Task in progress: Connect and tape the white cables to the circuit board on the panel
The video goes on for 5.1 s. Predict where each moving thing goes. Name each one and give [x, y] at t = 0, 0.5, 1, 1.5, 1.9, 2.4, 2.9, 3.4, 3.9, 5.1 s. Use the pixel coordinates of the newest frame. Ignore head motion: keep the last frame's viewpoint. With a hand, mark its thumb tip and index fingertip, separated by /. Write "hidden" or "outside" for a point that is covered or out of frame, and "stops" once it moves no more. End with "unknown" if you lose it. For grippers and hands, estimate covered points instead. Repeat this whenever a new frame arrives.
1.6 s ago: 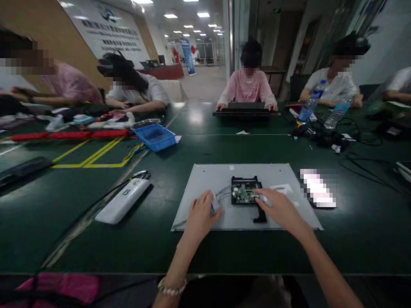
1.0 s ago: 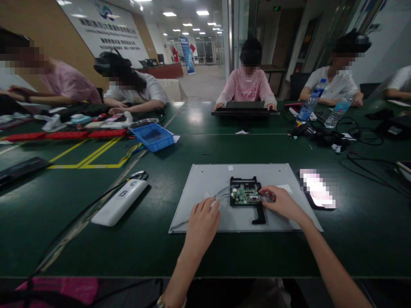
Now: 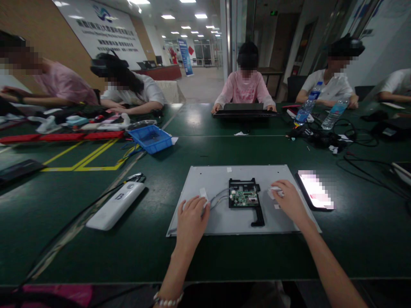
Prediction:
short white tape strip: [273, 193] [273, 193] [273, 193] [273, 193] [271, 194] [269, 195] [268, 196] [263, 197] stops
left hand: [208, 206]/[210, 202] [238, 206]/[238, 179] [238, 208]/[237, 178] [239, 208]/[237, 179] stops
right hand: [274, 190]/[271, 186] [253, 210]/[249, 188] [252, 208]/[247, 191] [251, 206]/[246, 195] [275, 194]/[272, 187] [273, 197]/[269, 192] [269, 195]/[267, 194] [267, 197]/[262, 195] stops

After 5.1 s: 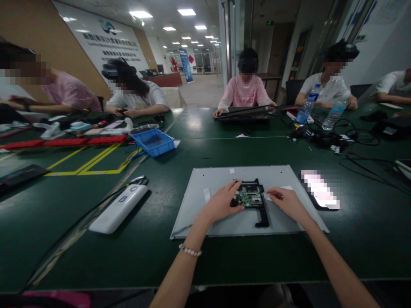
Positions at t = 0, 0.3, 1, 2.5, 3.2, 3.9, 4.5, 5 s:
left hand: [243, 208]/[241, 181] [243, 208]/[241, 181] [243, 209]/[241, 181] [193, 177]/[193, 190] [257, 211]/[262, 195] [260, 209]/[265, 201] stops

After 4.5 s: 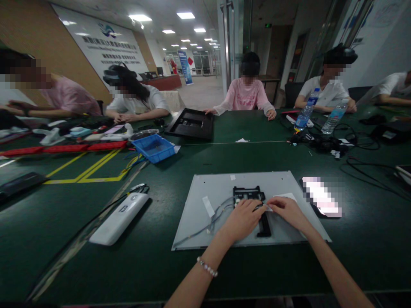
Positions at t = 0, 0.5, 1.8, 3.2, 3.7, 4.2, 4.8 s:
small white tape piece: [232, 177] [232, 177] [232, 177] [232, 177] [233, 176] [234, 177] [241, 184]
left hand: [260, 216]/[268, 209] [261, 216]/[267, 210] [261, 216]/[266, 210] [260, 213]/[264, 202] [231, 178]/[233, 173] [231, 177]/[235, 175] [240, 183]/[242, 182]

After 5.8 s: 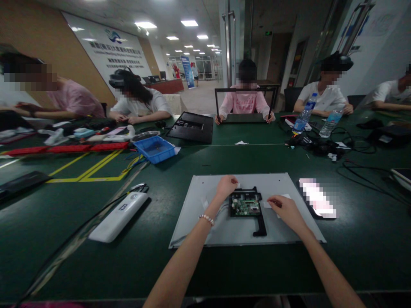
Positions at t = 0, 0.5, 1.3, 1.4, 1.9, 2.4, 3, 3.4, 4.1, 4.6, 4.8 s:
long white tape strip: [204, 204] [204, 204] [204, 204] [204, 204] [209, 210] [213, 215] [212, 211] [213, 212] [217, 217] [211, 207] [211, 207]
left hand: [235, 185]/[237, 184] [234, 184]/[236, 181] [205, 200]/[211, 197] [206, 197]/[211, 195] [235, 197]/[240, 187] [209, 204]/[213, 201] [212, 206]/[214, 199] [213, 221]/[217, 217] [219, 221]/[216, 209] [225, 224]/[228, 216] [224, 216]/[228, 208]
right hand: [271, 203]/[267, 203] [271, 203]/[268, 203] [273, 203]/[269, 202] [273, 203]/[269, 202] [274, 203]/[269, 200] [273, 202]/[271, 200] [225, 224]/[215, 217] [224, 226]/[222, 226] [238, 240]/[230, 227] [276, 206]/[270, 204] [276, 203]/[271, 200]

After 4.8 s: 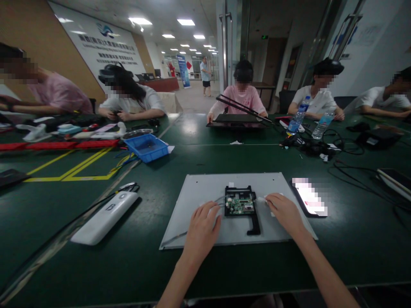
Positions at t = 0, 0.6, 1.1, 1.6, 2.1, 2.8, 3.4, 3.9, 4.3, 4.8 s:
small white tape piece: [231, 185] [233, 181] [236, 177] [231, 186] stops
left hand: [218, 216]/[222, 208] [229, 183]/[233, 180] [235, 174]/[238, 176] [228, 183]/[232, 183] [230, 185]/[233, 184] [230, 185]/[233, 185] [230, 186]/[233, 184] [231, 185]/[233, 184] stops
right hand: [271, 203]/[265, 200] [270, 205]/[264, 204] [269, 207]/[263, 205] [269, 208]/[263, 206] [269, 207]/[262, 206] [274, 209]/[263, 204] [255, 223]/[249, 207] [254, 214]/[247, 206] [254, 213]/[247, 205] [273, 203]/[268, 198]

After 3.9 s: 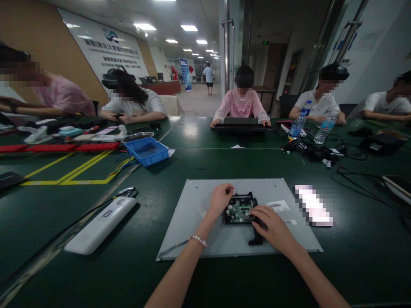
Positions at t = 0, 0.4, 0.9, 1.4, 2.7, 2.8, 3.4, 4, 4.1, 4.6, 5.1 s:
right hand: [256, 223]/[249, 214] [256, 222]/[249, 213] [276, 212]/[271, 205] [272, 215]/[266, 209] [270, 217]/[262, 212] [270, 217]/[263, 212] [272, 218]/[264, 209] [268, 216]/[265, 214] stops

